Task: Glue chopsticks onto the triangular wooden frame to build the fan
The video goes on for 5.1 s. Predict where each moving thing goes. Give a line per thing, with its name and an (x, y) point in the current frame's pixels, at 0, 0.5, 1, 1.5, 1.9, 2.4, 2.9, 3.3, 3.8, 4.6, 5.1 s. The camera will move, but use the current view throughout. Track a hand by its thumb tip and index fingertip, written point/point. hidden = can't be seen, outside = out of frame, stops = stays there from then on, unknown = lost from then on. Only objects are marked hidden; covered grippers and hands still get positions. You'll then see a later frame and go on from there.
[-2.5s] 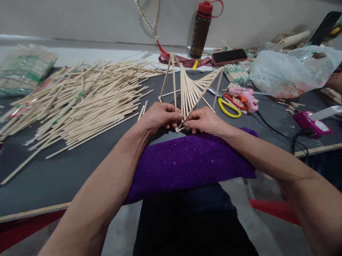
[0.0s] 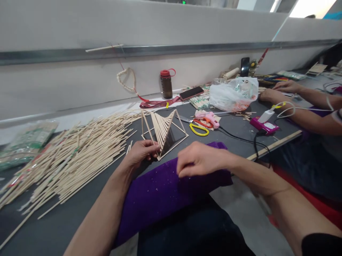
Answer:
left hand: (162, 147)/(160, 149) (162, 148)/(160, 150) (163, 148)/(161, 149) (162, 148)/(162, 151) (160, 146)/(160, 149) (158, 140)/(158, 141) (161, 144)/(160, 144) (160, 143)/(160, 144) (176, 143)/(177, 140) (208, 237)/(212, 240) outside
right hand: (181, 178)/(183, 179) (256, 180)/(260, 185) (224, 181)/(220, 183) (167, 153)/(170, 157) outside (172, 141)/(172, 141) (175, 145)/(176, 148) (237, 252)/(234, 253) unknown

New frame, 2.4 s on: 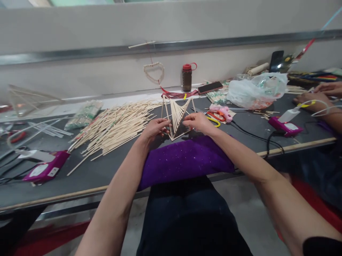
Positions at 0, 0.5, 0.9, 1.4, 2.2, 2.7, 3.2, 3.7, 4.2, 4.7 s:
left hand: (172, 122)/(172, 124) (173, 125)/(173, 126) (173, 125)/(173, 126) (185, 123)/(187, 122) (201, 205)/(204, 209) (155, 228)/(156, 228) (158, 153)/(159, 149) (172, 140)/(170, 135) (172, 140)/(171, 136) (170, 137)/(171, 136)
right hand: (183, 124)/(184, 125) (185, 127)/(185, 131) (220, 209)/(218, 211) unknown

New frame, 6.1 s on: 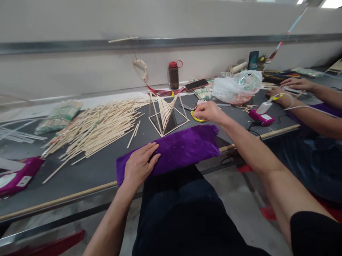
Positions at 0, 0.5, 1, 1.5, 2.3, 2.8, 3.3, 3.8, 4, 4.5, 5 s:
triangular wooden frame with chopstick fan: (166, 114) (166, 114) (166, 114) (167, 115) (161, 107) (162, 108) (164, 107) (165, 106) (165, 106) (164, 108) (164, 112)
left hand: (160, 155)/(159, 145) (159, 154)/(159, 145) (152, 133)/(152, 128) (159, 119)/(159, 117) (148, 115)/(148, 113) (146, 115)/(146, 112) (146, 118)/(148, 113) (148, 117)/(150, 114) (148, 118)/(150, 114) (157, 119)/(157, 116) (160, 121)/(160, 117)
right hand: (194, 115)/(195, 118) (228, 80)/(226, 79) unknown

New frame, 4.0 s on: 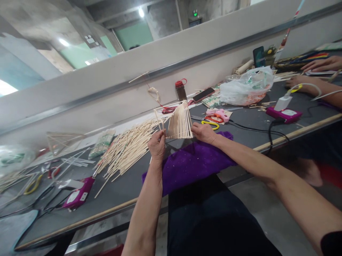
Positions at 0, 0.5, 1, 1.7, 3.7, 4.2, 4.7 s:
left hand: (164, 134)/(165, 130) (171, 134)/(171, 131) (174, 135)/(174, 131) (181, 141)/(182, 138) (169, 137)/(171, 133) unknown
right hand: (192, 131)/(192, 132) (191, 120)/(190, 120) (193, 121)/(192, 122) (185, 140)/(184, 141) (197, 118)/(195, 116) (194, 125)/(192, 122) (195, 129)/(194, 128)

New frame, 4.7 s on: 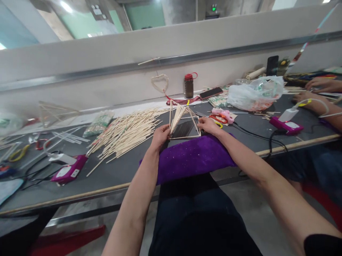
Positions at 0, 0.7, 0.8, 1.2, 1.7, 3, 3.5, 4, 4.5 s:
short wooden chopstick: (153, 141) (153, 141) (153, 141) (153, 141) (153, 141) (153, 141) (143, 144) (173, 123) (167, 104)
left hand: (172, 130)/(173, 126) (173, 135)/(173, 128) (173, 135)/(173, 127) (171, 131)/(170, 126) (170, 131)/(173, 129) (151, 148)/(148, 151) (141, 150)/(144, 152) (173, 139)/(172, 141) (165, 124)/(165, 124)
right hand: (198, 125)/(197, 124) (198, 126)/(196, 126) (198, 127)/(196, 127) (200, 106)/(197, 107) (173, 81)/(171, 73) (170, 154)/(172, 154) (170, 154)/(172, 154) (178, 107)/(176, 107) (171, 88)/(174, 88)

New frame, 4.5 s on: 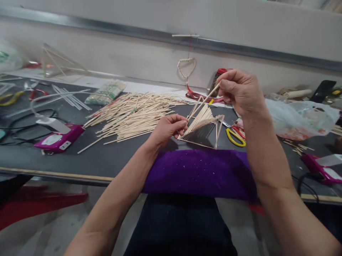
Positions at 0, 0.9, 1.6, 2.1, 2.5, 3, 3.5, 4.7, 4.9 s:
short wooden chopstick: (204, 102) (194, 112) (192, 111) (191, 112) (166, 131) (166, 131) (166, 131) hidden hidden
long wooden chopstick: hidden hidden hidden hidden hidden hidden (158, 93) (209, 100) (202, 102)
left hand: (188, 123)/(187, 123) (183, 128)/(183, 128) (184, 129)/(183, 129) (181, 131)/(181, 133) (152, 143)/(151, 145) (168, 117)/(166, 117) (162, 85)/(163, 86) (188, 124)/(186, 127) (183, 126)/(178, 132)
right hand: (218, 81)/(220, 83) (204, 96)/(204, 97) (202, 99)/(202, 99) (202, 99)/(202, 97) (208, 94)/(207, 93) (210, 91)/(211, 94) (214, 89)/(215, 93) (225, 79)/(226, 82) (219, 83)/(220, 85)

